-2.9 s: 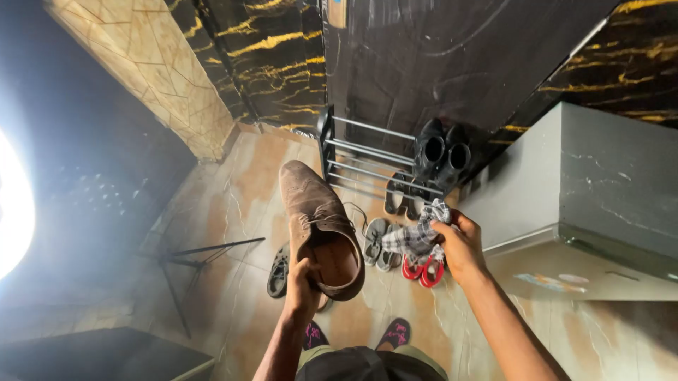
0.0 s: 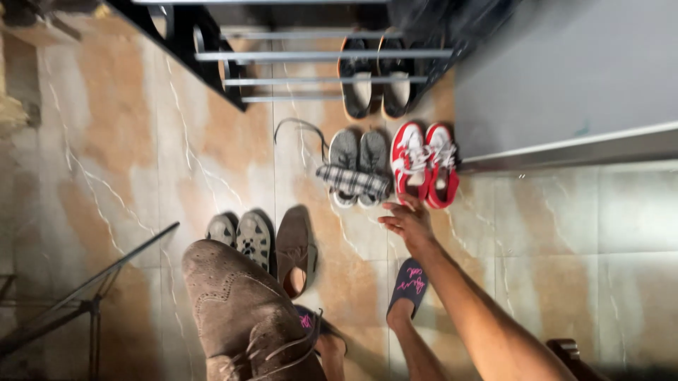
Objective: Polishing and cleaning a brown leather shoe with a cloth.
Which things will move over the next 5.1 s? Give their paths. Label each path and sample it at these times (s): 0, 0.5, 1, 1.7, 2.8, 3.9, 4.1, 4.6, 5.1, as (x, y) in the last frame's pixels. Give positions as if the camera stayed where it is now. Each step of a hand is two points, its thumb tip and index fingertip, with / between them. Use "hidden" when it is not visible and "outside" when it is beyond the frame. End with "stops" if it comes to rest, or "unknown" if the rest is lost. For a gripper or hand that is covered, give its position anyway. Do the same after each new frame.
right hand: (395, 211)/(399, 196) (340, 219)/(326, 172) unknown

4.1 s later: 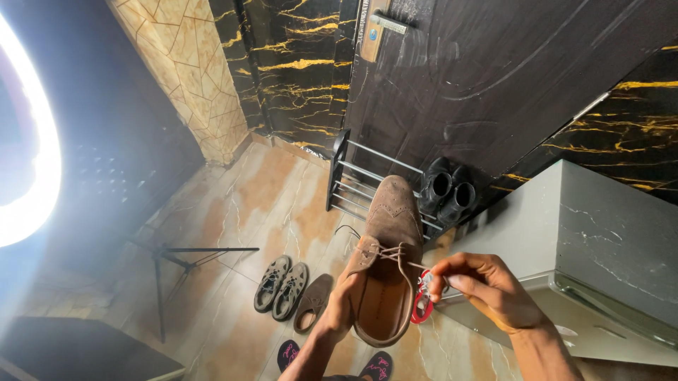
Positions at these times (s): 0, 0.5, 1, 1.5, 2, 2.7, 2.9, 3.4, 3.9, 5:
brown suede lace-up shoe: (387, 260) (382, 262) (383, 266) (387, 267) (391, 266) (389, 268) (389, 269) (395, 287) (396, 300) (387, 281)
left hand: (357, 275)/(368, 250) (355, 270)/(368, 248) (355, 271)/(370, 249) (357, 272)/(376, 255) (366, 279)/(374, 249) (366, 280)/(368, 247) (367, 279)/(368, 248) (370, 276)/(375, 270) (378, 282)/(382, 275) (359, 264)/(359, 264)
right hand: (449, 283)/(436, 277) (449, 248)/(436, 253) (440, 233)/(428, 241) (436, 235)/(418, 234) (394, 265)/(397, 260) (380, 274)/(384, 270) (381, 273)/(385, 269) (378, 272)/(382, 271) (385, 263)/(387, 261) (379, 256)/(381, 253)

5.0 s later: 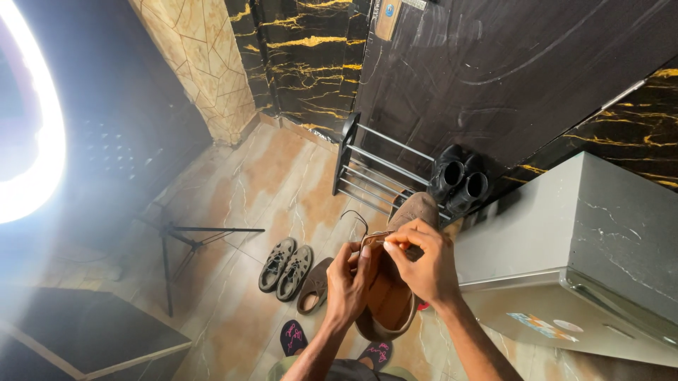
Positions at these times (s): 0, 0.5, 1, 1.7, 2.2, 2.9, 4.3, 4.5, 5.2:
brown suede lace-up shoe: (395, 267) (398, 265) (393, 255) (388, 249) (387, 255) (385, 257) (378, 253) (378, 253) (372, 246)
left hand: (367, 249)/(366, 250) (371, 249)/(368, 253) (371, 255)/(367, 251) (368, 256)/(367, 246) (369, 258)/(372, 248) (365, 264)/(369, 252) (357, 258)/(354, 256) (354, 257)/(352, 254) (347, 247)/(342, 249)
right hand: (388, 242)/(391, 239) (381, 247)/(386, 247) (379, 246)/(385, 244) (386, 244)/(388, 237) (371, 223)/(374, 228) (377, 203)/(379, 217) (368, 216)/(368, 226) (377, 213)/(375, 215) (409, 262)/(408, 257)

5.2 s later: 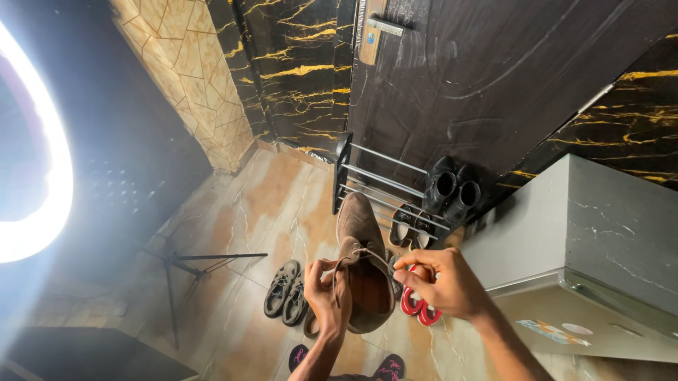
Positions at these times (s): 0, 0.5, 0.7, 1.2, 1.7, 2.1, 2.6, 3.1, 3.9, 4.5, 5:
brown suede lace-up shoe: (363, 261) (369, 260) (371, 257) (382, 247) (375, 261) (375, 265) (369, 275) (356, 279) (350, 289) stops
left hand: (341, 265)/(336, 267) (346, 266)/(340, 268) (351, 274)/(345, 273) (361, 304)/(376, 275) (386, 260)/(394, 245) (383, 263)/(390, 241) (370, 264)/(379, 247) (360, 258)/(358, 257) (362, 268)/(369, 256) (361, 272)/(370, 255) (368, 275)/(374, 256)
right hand: (399, 276)/(399, 271) (390, 263)/(395, 258) (396, 254)/(400, 250) (414, 245)/(410, 234) (413, 252)/(401, 234) (415, 239)/(402, 232) (404, 245)/(400, 233) (428, 258)/(416, 259) (387, 271)/(385, 267) (389, 272)/(384, 263) (392, 284)/(388, 273)

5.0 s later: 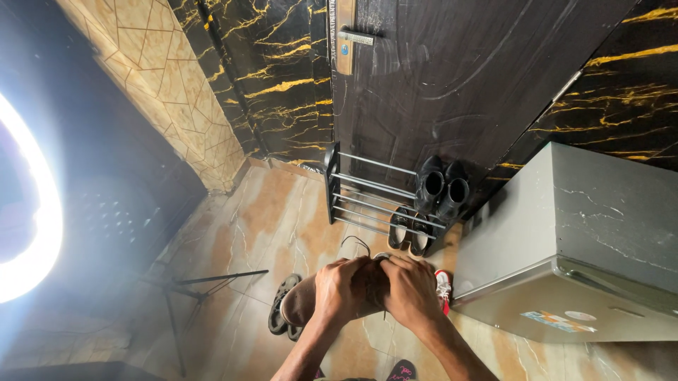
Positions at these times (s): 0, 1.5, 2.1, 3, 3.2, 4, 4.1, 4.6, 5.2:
brown suede lace-up shoe: (350, 292) (357, 289) (363, 279) (371, 263) (374, 258) (375, 266) (377, 268) (367, 260) (365, 267)
left hand: (364, 277)/(369, 258) (367, 276)/(370, 266) (369, 266)/(375, 256) (367, 277)/(359, 277) (353, 267)/(355, 273) (335, 251)/(343, 260) (332, 249)/(338, 260) (328, 251)/(335, 257) (315, 233)/(314, 249)
right hand: (389, 285)/(385, 274) (452, 198)/(449, 201) (398, 276)/(396, 254) (398, 256)/(404, 257) (403, 254)/(409, 257) (409, 263)/(411, 278) (420, 259)/(421, 281) (433, 258)/(420, 265) (444, 236)/(438, 252)

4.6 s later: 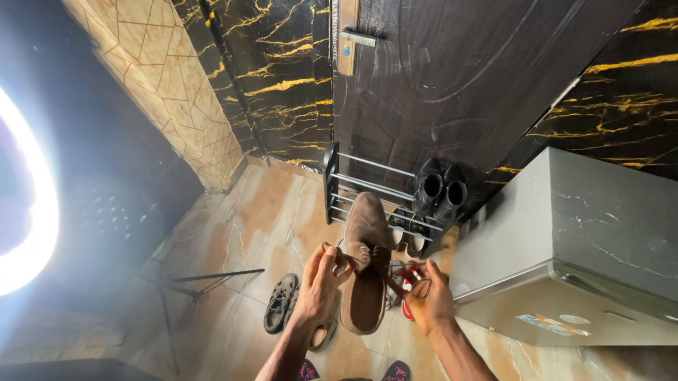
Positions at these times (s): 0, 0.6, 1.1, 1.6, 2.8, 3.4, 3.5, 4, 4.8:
brown suede lace-up shoe: (367, 261) (365, 267) (351, 274) (348, 281) (364, 260) (353, 271) (353, 272) (356, 259) (356, 226)
left hand: (329, 251)/(336, 257) (316, 232)/(315, 248) (327, 229)/(325, 248) (333, 228)/(334, 244) (353, 224)/(357, 240) (357, 226)/(348, 248) (362, 226)/(354, 248) (357, 269)/(344, 272) (361, 260)/(360, 252)
right hand: (432, 261)/(418, 267) (443, 239)/(437, 255) (366, 291)/(378, 264) (382, 292)/(386, 290) (394, 245)/(391, 241) (356, 263)/(353, 253) (357, 256)/(353, 259) (358, 236)/(359, 245) (358, 210)/(356, 216)

